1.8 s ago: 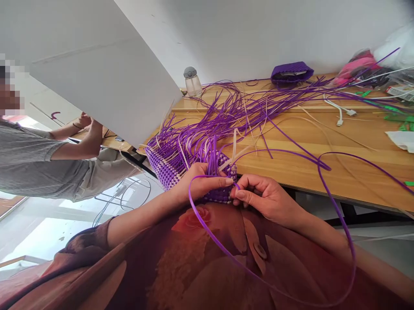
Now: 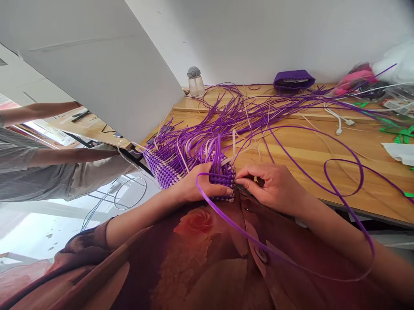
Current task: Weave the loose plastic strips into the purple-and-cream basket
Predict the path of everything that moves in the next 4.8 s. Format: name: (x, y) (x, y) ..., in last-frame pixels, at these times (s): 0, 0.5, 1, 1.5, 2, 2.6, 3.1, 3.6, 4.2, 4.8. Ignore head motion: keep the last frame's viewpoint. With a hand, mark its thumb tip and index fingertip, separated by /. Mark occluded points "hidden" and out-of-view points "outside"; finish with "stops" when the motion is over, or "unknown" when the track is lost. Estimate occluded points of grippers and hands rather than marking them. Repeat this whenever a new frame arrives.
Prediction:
long purple plastic strip: (343, 279) outside outside (332, 159) (317, 172) (297, 153) (300, 150) (298, 141) (306, 150) (307, 179)
left hand: (232, 191)/(229, 181) (237, 169)/(237, 172) (242, 178)/(237, 171) (246, 177)/(237, 173) (245, 174)/(235, 172) (241, 173)/(234, 172) (243, 174)/(233, 173) (244, 175)/(237, 173) (243, 174)/(236, 173) (243, 178)/(236, 177)
right hand: (239, 181)/(238, 184) (229, 187)/(214, 165) (241, 158)/(229, 153) (240, 160)/(236, 160) (239, 163)/(246, 164) (246, 150)/(259, 155) (243, 153)/(237, 147) (238, 156)/(239, 144) (251, 159)/(244, 156) (235, 171)/(224, 163)

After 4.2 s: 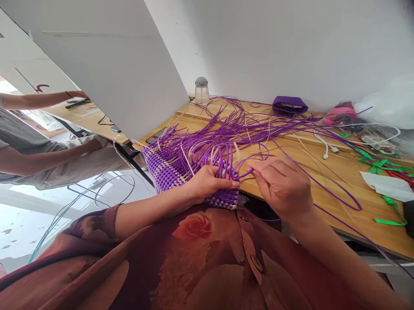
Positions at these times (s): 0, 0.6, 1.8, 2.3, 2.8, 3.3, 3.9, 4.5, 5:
long purple plastic strip: (304, 171) (304, 197) (311, 197) (312, 196) (313, 196) (316, 195) (318, 196) (312, 193) (309, 192)
left hand: (243, 186)/(235, 184) (242, 189)/(234, 187) (238, 190)/(232, 187) (236, 190)/(230, 185) (235, 193)/(228, 186) (237, 192)/(226, 186) (236, 190)/(227, 183) (231, 183)/(223, 177) (232, 185)/(226, 182)
right hand: (251, 172)/(245, 168) (234, 181)/(224, 172) (240, 177)/(234, 174) (243, 178)/(239, 179) (228, 170)/(227, 170) (238, 168)/(234, 169) (238, 171)/(235, 170) (238, 184)/(234, 183) (231, 185)/(234, 191)

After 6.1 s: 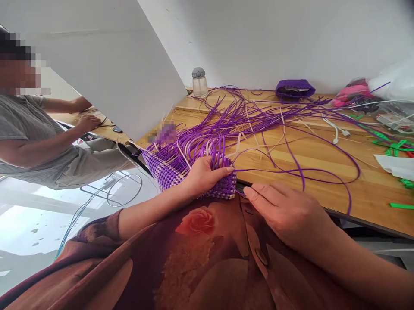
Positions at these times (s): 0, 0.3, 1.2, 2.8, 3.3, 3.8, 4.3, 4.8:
long purple plastic strip: (317, 179) (317, 179) (321, 179) (319, 184) (326, 164) (333, 142) (302, 167) (302, 159)
left hand: (234, 168)/(230, 167) (236, 169)/(232, 169) (239, 178)/(231, 174) (237, 180)/(227, 178) (239, 182)/(228, 178) (240, 181)/(230, 178) (236, 183)/(234, 177) (233, 177)/(231, 172)
right hand: (262, 200)/(248, 191) (254, 200)/(246, 199) (240, 164)/(238, 166) (230, 171)/(231, 172) unknown

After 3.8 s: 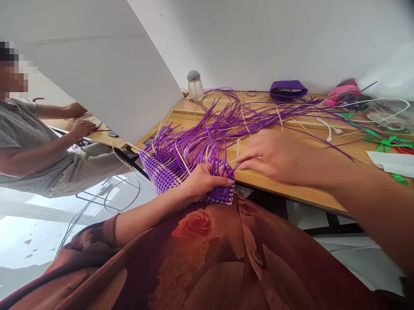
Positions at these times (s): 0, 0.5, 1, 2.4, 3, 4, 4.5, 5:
long purple plastic strip: (323, 142) (296, 167) (296, 159) (289, 180) (290, 180) (303, 136) (305, 147) (295, 173)
left hand: (236, 183)/(226, 180) (233, 185)/(230, 180) (230, 179)/(227, 175) (229, 176)/(225, 176) (230, 181)/(224, 182) stops
right hand: (246, 161)/(242, 167) (216, 170)/(221, 174) (215, 168)/(219, 172) (228, 207)/(239, 216) (226, 205)/(237, 216) (245, 143)/(248, 148) (228, 160)/(237, 168) (233, 170)/(230, 170)

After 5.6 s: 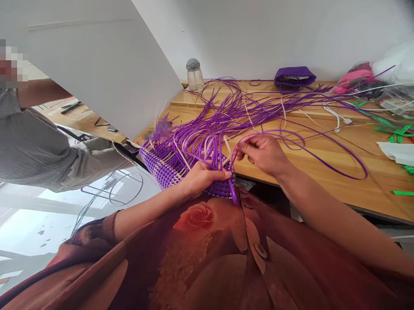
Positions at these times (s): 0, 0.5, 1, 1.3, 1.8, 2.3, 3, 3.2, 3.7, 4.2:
purple-and-cream woven basket: (183, 170) (183, 171) (188, 169) (190, 166) (189, 166) (192, 169) (187, 168) (185, 168) stops
long purple plastic strip: (304, 148) (303, 154) (315, 170) (318, 176) (318, 174) (311, 175) (316, 173) (334, 161) (306, 175) (310, 177)
left hand: (234, 175)/(230, 173) (227, 181)/(229, 179) (236, 179)/(234, 169) (241, 177)/(236, 172) (242, 179)/(238, 168) (224, 175)/(211, 164) (236, 173)/(235, 168) (236, 171)/(231, 170) (235, 170)/(232, 171) (234, 172)/(229, 171)
right hand: (234, 139)/(238, 147) (259, 126)/(260, 136) (230, 167)/(230, 159) (250, 147)/(254, 150) (244, 158)/(238, 157) (244, 158)/(248, 164) (237, 149)/(228, 144) (253, 141)/(237, 131) (234, 179)/(224, 150) (246, 165)/(237, 163)

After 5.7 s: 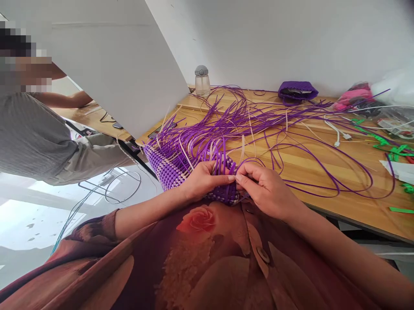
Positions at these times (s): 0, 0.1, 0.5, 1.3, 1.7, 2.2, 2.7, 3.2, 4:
long purple plastic strip: (304, 190) (307, 192) (307, 188) (309, 185) (310, 185) (301, 141) (283, 163) (285, 177) (292, 166)
left hand: (238, 179)/(231, 177) (238, 178)/(230, 176) (236, 177)/(231, 176) (237, 165)/(229, 167) (235, 165)/(234, 170) (240, 177)/(230, 176) (236, 178)/(226, 176) (237, 182)/(229, 179) (236, 183)/(227, 178)
right hand: (237, 176)/(240, 186) (237, 177)/(240, 187) (244, 177)/(243, 180) (234, 197)/(230, 194) (233, 166)/(237, 169) (306, 110)/(302, 111) (241, 178)/(241, 183) (245, 193)/(242, 198) (233, 168)/(233, 170)

